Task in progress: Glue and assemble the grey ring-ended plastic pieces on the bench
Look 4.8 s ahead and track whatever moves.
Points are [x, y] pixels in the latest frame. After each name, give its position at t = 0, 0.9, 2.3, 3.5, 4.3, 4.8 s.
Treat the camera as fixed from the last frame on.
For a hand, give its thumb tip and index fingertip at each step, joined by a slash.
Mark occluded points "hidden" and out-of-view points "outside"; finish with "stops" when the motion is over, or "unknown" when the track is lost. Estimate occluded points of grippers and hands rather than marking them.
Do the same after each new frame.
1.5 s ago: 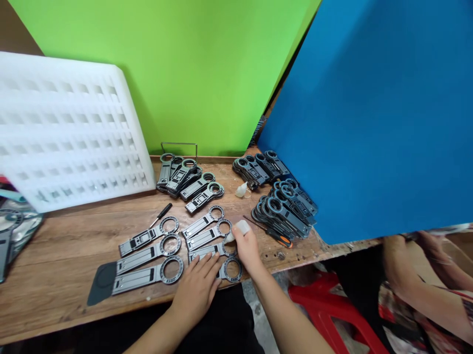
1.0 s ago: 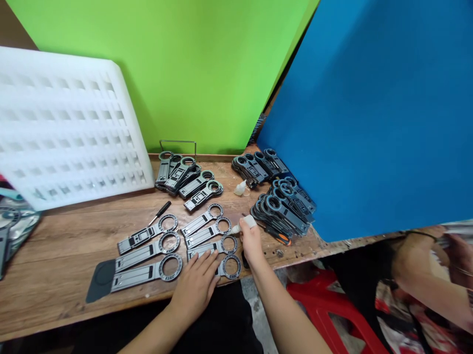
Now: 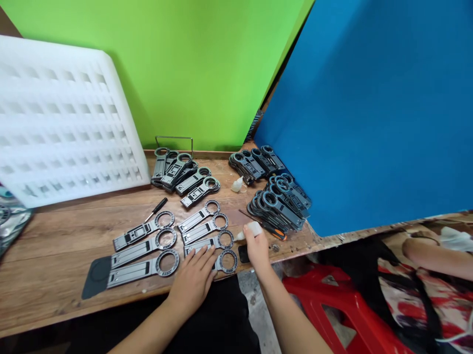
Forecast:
white glue bottle: [251, 230] [235, 212] [239, 203] [228, 198] [218, 195] [222, 189]
left hand: [213, 269]/[220, 253] [208, 231]/[208, 221] [207, 231]/[208, 224] [207, 231]/[210, 220] stops
right hand: [246, 226]/[248, 231] [229, 208]/[230, 215] [234, 200]/[234, 206] [223, 194]/[224, 201] [213, 193]/[214, 198] [216, 185]/[217, 191]

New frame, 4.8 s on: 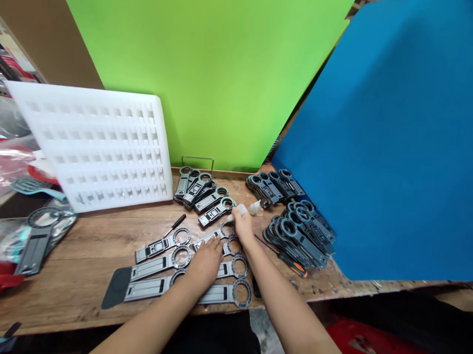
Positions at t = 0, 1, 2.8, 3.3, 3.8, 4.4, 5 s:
white glue bottle: [239, 211] [250, 220] [248, 214] stops
shiny metal ring: hidden hidden hidden hidden [116, 198] [169, 234] [180, 233]
left hand: [221, 254]/[225, 243] [220, 254]/[225, 243] [111, 273]/[116, 259] [106, 234]/[111, 223] [113, 197]/[118, 198] [150, 241]/[160, 235] [162, 248]/[172, 241]
right hand: [234, 207]/[234, 213] [247, 215]/[249, 220] unknown

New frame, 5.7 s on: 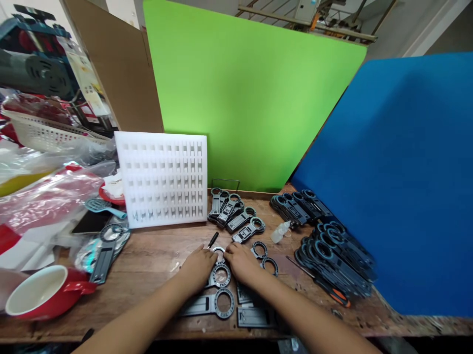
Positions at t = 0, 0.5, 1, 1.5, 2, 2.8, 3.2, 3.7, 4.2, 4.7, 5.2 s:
shiny metal ring: hidden hidden [177, 214] [208, 257] [221, 275] stops
left hand: [211, 265]/[220, 259] [208, 251]/[211, 240] [180, 220]/[175, 215] [200, 254]/[202, 253] [206, 288]/[208, 286] [206, 288]/[216, 280] [209, 288]/[221, 283] [214, 273]/[218, 269] [188, 220]/[181, 212] [168, 229]/[170, 221] [169, 229]/[173, 220]
right hand: [228, 259]/[223, 257] [227, 255]/[219, 250] [226, 268]/[217, 263] [217, 259]/[209, 250] [227, 266]/[222, 265] [228, 269]/[223, 271] [233, 289]/[224, 279] [235, 281]/[224, 274] [244, 282]/[236, 275] [181, 244]/[177, 231] [173, 220]/[173, 221]

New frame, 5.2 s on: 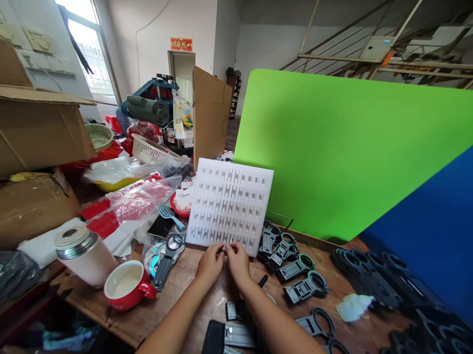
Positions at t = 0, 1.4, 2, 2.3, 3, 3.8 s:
shiny metal ring: [224, 249] [237, 333] outside outside outside outside
left hand: [221, 254]/[224, 244] [229, 322]/[230, 314] outside outside outside outside
right hand: [227, 245]/[225, 246] outside outside outside outside outside

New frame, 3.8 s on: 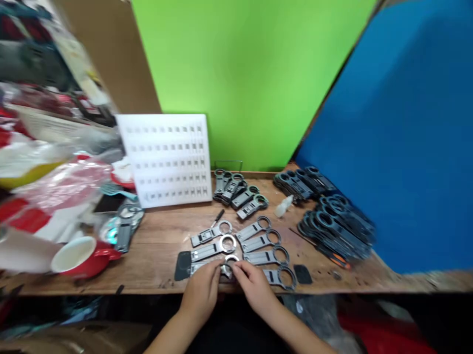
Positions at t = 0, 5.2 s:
white tissue pack: [123, 170] [439, 276]
left hand: [214, 270]/[221, 263] [274, 299]/[274, 321]
right hand: [230, 265]/[224, 271] [430, 284]/[421, 281]

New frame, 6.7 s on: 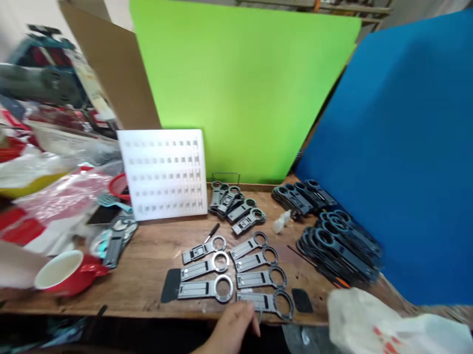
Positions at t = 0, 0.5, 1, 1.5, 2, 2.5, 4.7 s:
white tissue pack: hidden [135, 232] [113, 180] stops
shiny metal ring: [255, 314] [266, 307] [275, 302] [284, 297] [284, 304] [283, 304] hidden

